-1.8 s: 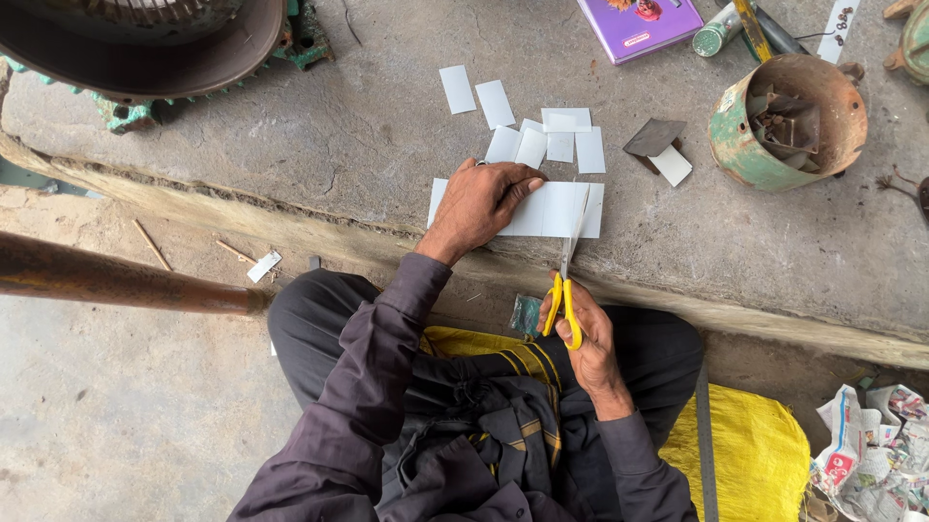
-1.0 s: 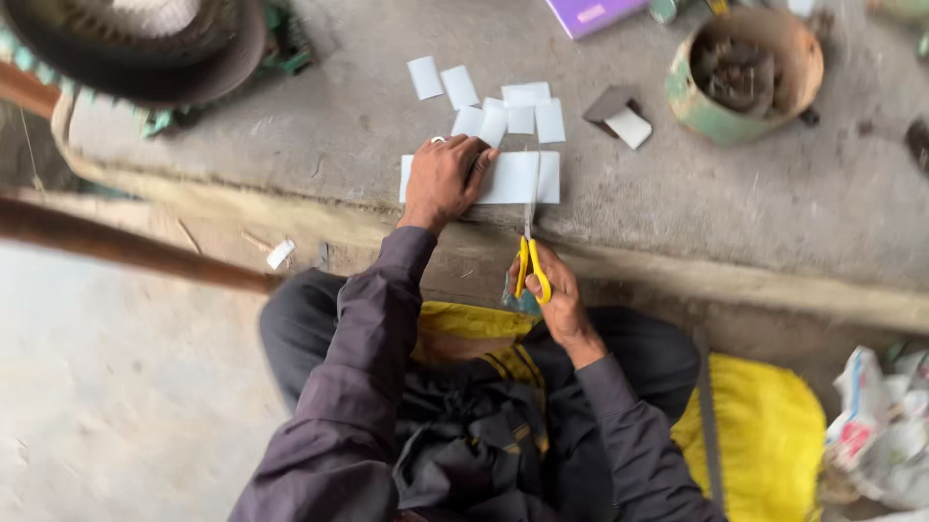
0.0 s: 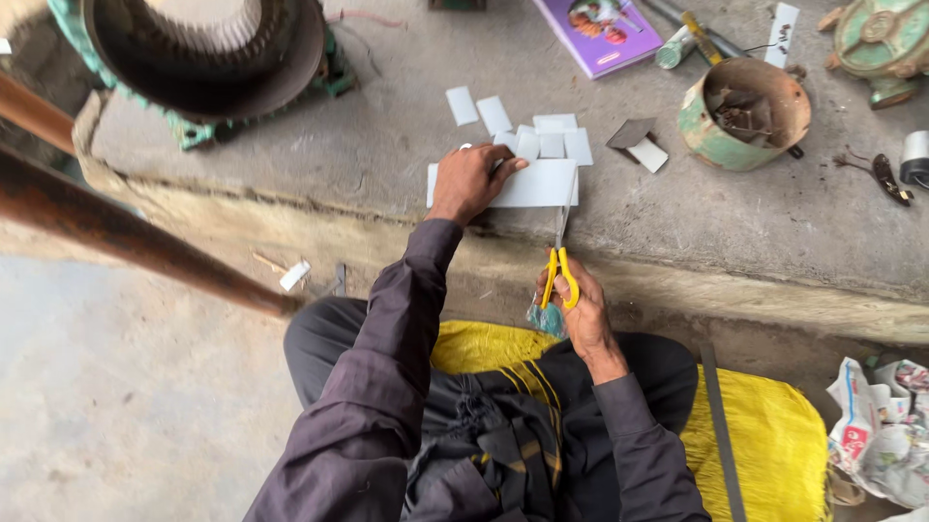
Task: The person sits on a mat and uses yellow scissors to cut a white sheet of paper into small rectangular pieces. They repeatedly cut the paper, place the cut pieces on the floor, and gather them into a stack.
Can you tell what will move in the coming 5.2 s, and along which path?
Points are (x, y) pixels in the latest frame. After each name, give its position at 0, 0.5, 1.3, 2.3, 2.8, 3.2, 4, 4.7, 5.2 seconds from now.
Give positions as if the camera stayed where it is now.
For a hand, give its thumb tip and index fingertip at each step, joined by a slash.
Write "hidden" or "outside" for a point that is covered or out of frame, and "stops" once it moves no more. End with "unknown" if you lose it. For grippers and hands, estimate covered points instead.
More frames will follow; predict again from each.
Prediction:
yellow-handled scissors: (559, 249) (548, 247) (554, 246) (515, 261) (499, 267) (560, 281) (519, 269) (555, 255) (516, 245)
long white paper strip: (511, 184) (503, 183) (516, 171) (483, 186) (469, 193) (541, 225) (490, 208) (520, 192) (490, 182)
right hand: (561, 278)/(548, 252) (549, 283)/(540, 253) (558, 269)/(546, 252) (472, 250)/(467, 225) (517, 312)/(522, 272) (541, 309)/(542, 275) (514, 300)/(513, 266) (550, 293)/(550, 254) (505, 282)/(507, 245)

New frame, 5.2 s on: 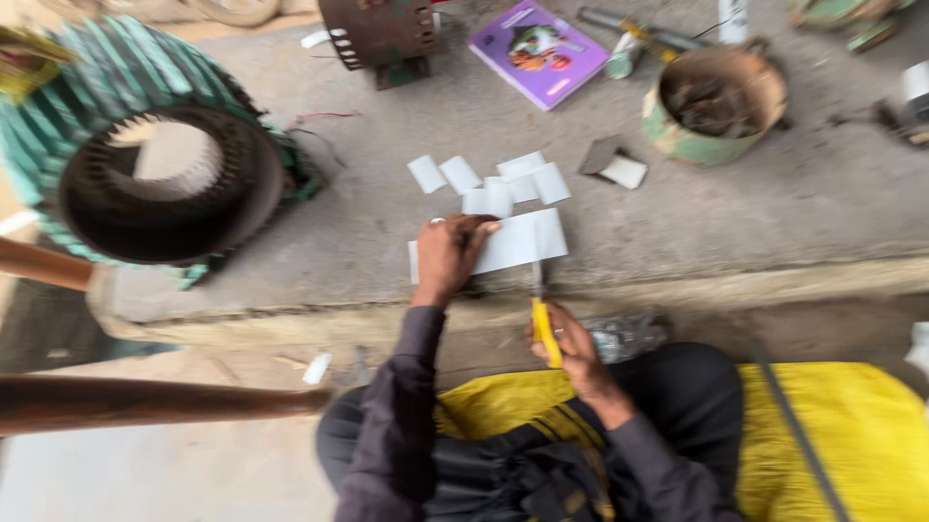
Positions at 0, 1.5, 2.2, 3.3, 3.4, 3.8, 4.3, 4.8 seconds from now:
yellow-handled scissors: (539, 302) (558, 305) stops
right hand: (537, 348)/(530, 303) (560, 344)/(552, 303) stops

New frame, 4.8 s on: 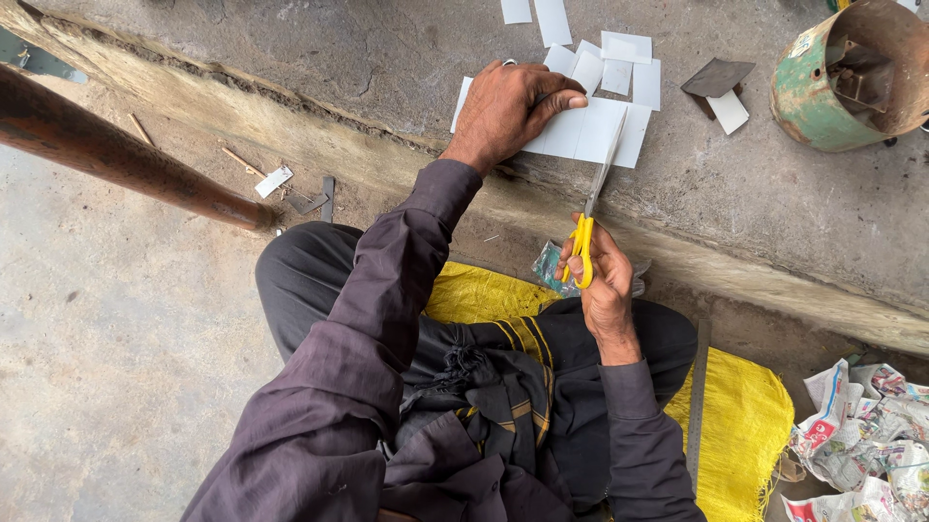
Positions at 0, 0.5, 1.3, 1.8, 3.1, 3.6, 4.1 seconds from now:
right hand: (571, 257)/(574, 216) (568, 262)/(573, 217) (579, 251)/(577, 209) (577, 248)/(577, 206) (578, 244)/(578, 205) (575, 243)/(579, 204) (571, 243)/(585, 199)

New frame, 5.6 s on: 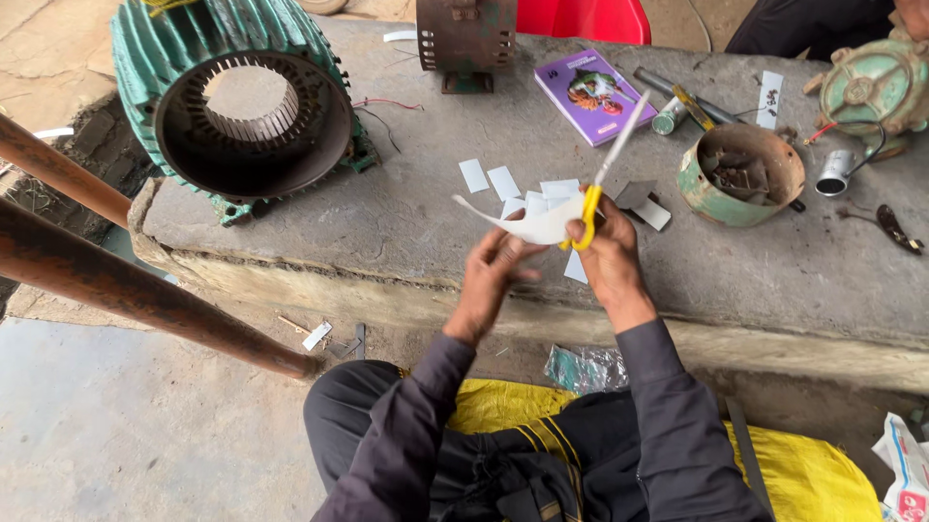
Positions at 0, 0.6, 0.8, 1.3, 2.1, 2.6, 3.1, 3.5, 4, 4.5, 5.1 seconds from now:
yellow-handled scissors: (595, 188) (528, 261) (512, 301) (530, 322) (534, 314) (534, 316) (534, 319) (535, 320) (534, 324) (538, 325) (547, 318)
long white paper strip: (531, 225) (459, 194) (467, 204) (495, 255) (496, 247) (498, 248) (497, 249) (498, 250) (498, 251) (505, 258) (511, 265)
left hand: (521, 246)/(512, 222) (468, 208)/(483, 214) (479, 219)/(494, 226) (497, 266)/(517, 271) (500, 260)/(518, 267) (502, 263)/(519, 268) (503, 264)/(515, 265) (504, 265)/(515, 263) (505, 266)/(518, 270) (510, 275)/(523, 277) (518, 281)/(530, 284)
right hand: (568, 233)/(578, 196) (517, 307)/(511, 259) (508, 348)/(500, 298) (534, 377)/(514, 322) (537, 361)/(519, 315) (533, 364)/(521, 317) (536, 370)/(524, 320) (537, 363)/(525, 320) (531, 372)/(523, 323) (535, 374)/(527, 324) (542, 364)/(534, 319)

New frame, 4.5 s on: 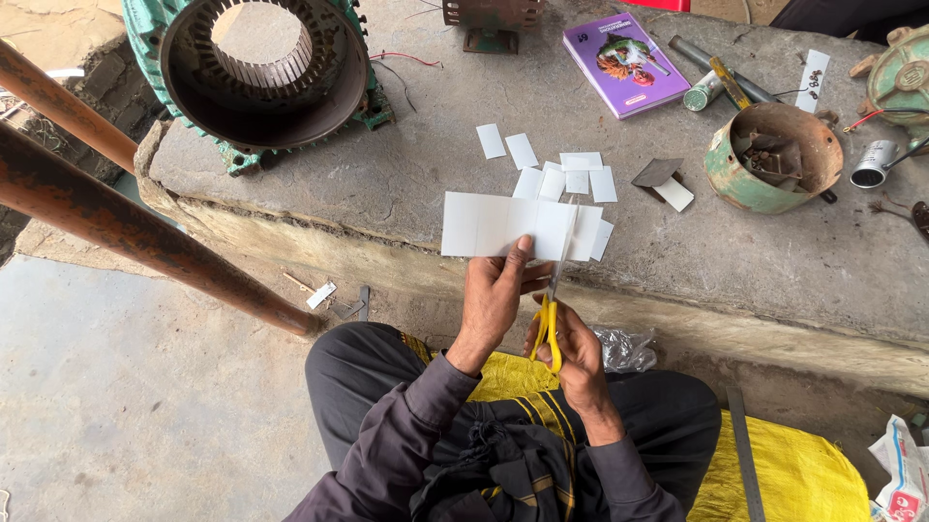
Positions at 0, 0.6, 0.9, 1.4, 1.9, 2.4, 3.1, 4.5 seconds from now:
yellow-handled scissors: (550, 299) (561, 292) (560, 291) (560, 292) (564, 286) (570, 276) (585, 266) (562, 302)
long white paper strip: (521, 226) (526, 234) (525, 235) (524, 235) (518, 236) (520, 235) (510, 279) (544, 228)
small white paper rectangle: hidden hidden hidden hidden (592, 244) (592, 244) (595, 292) hidden
left hand: (524, 243)/(538, 247) (533, 250)/(545, 255) (531, 251)/(544, 254) (531, 251)/(544, 255) (535, 255)/(546, 259) (540, 251)/(551, 256) (530, 292)/(537, 300) (537, 241)/(544, 244)
right hand: (543, 348)/(539, 297) (552, 338)/(547, 292) (551, 341)/(546, 294) (545, 339)/(547, 295) (557, 337)/(551, 286) (560, 321)/(553, 281) (561, 297)/(575, 267) (558, 353)/(545, 296)

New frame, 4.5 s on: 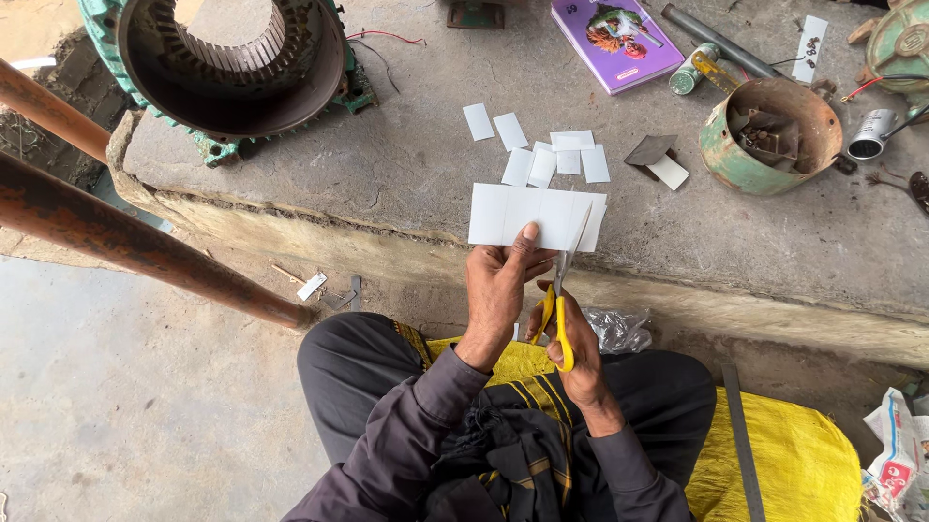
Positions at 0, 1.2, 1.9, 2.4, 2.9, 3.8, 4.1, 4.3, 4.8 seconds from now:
left hand: (530, 231)/(537, 233) (535, 231)/(540, 235) (536, 229)/(540, 233) (536, 228)/(542, 233) (536, 228)/(541, 231) (543, 243)/(551, 248) stops

